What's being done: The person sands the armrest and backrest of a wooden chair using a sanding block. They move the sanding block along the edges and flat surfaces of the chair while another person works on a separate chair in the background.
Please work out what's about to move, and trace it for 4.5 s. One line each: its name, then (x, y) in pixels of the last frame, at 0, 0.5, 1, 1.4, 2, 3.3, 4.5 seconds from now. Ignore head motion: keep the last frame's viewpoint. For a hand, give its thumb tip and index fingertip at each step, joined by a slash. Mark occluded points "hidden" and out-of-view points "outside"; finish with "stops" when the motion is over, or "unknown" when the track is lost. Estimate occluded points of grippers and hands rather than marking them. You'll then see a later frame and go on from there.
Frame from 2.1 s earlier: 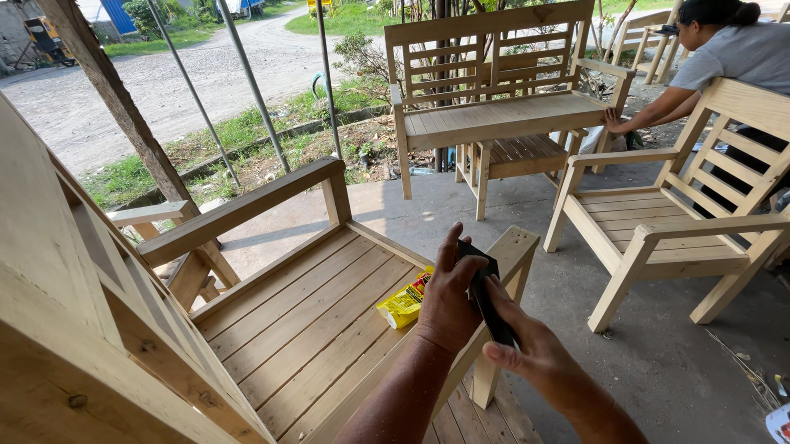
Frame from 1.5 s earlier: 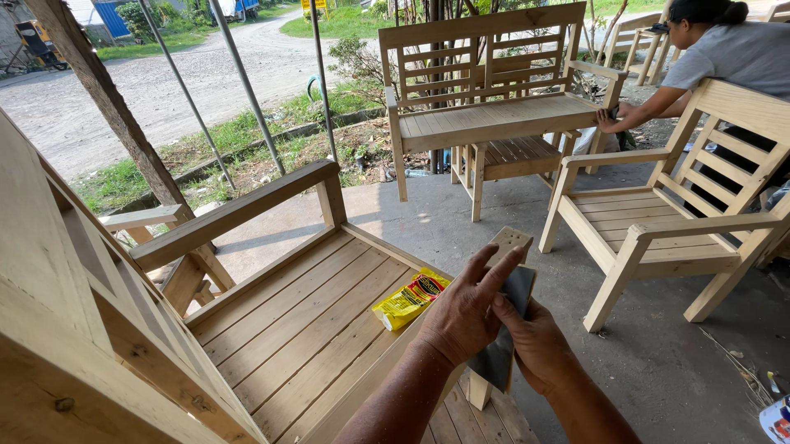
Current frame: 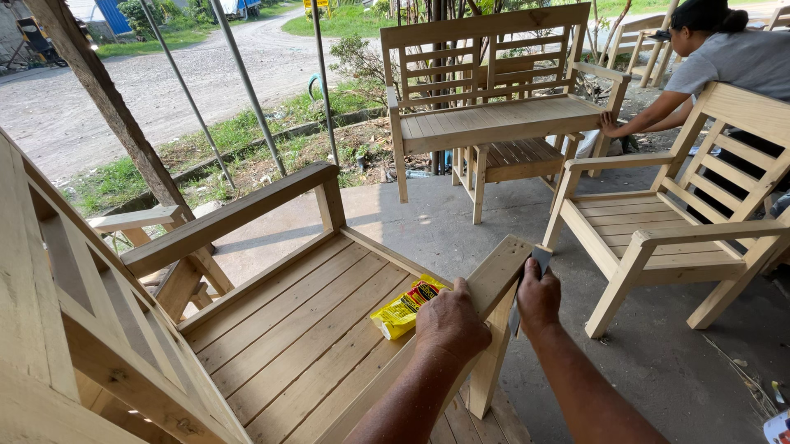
black sandpaper sheet: (528, 286) (528, 284) (530, 285) (535, 277) (525, 286) (555, 267) (541, 290)
right hand: (530, 252)/(515, 261) (531, 251)/(516, 260) (533, 250)/(516, 261) (539, 242)/(522, 252) (522, 264)/(510, 266) (523, 245)/(524, 228) (488, 289)/(486, 267)

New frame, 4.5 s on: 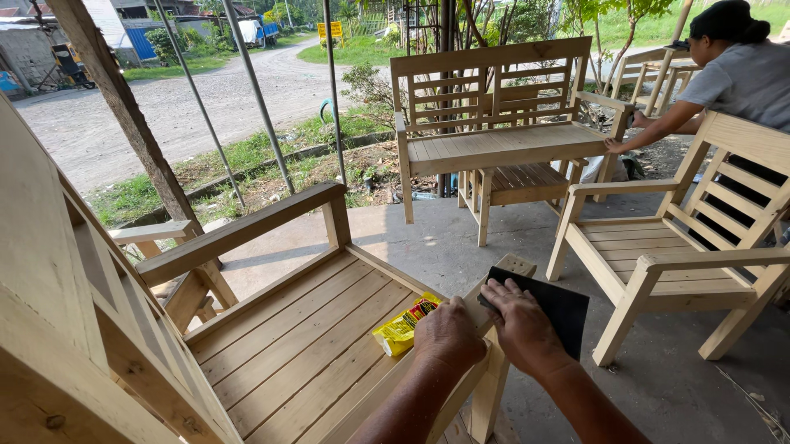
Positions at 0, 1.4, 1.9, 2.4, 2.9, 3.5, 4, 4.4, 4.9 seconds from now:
black sandpaper sheet: (541, 308) (550, 264) (556, 266) (560, 268) (534, 290) (529, 330) (530, 301) stops
right hand: (488, 306)/(486, 285) (491, 253)/(494, 244) (502, 255)/(504, 248) (505, 255)/(508, 246) (525, 265)/(515, 271) (526, 288)/(517, 293) (531, 270)/(520, 267) (524, 283)/(513, 280) (526, 280)/(515, 278)

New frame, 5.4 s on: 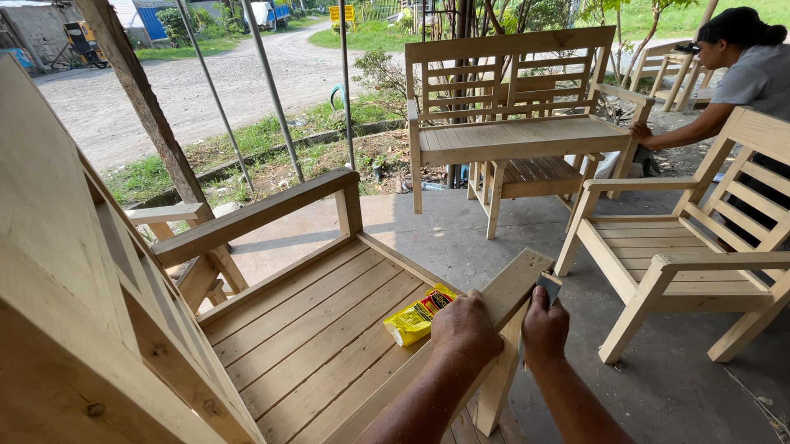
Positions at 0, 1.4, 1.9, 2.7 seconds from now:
black sandpaper sheet: (543, 303) (587, 274) (595, 275) (534, 305)
right hand: (540, 281)/(529, 280) (522, 256)/(521, 243) (534, 257)/(532, 251) (527, 287)/(525, 286)

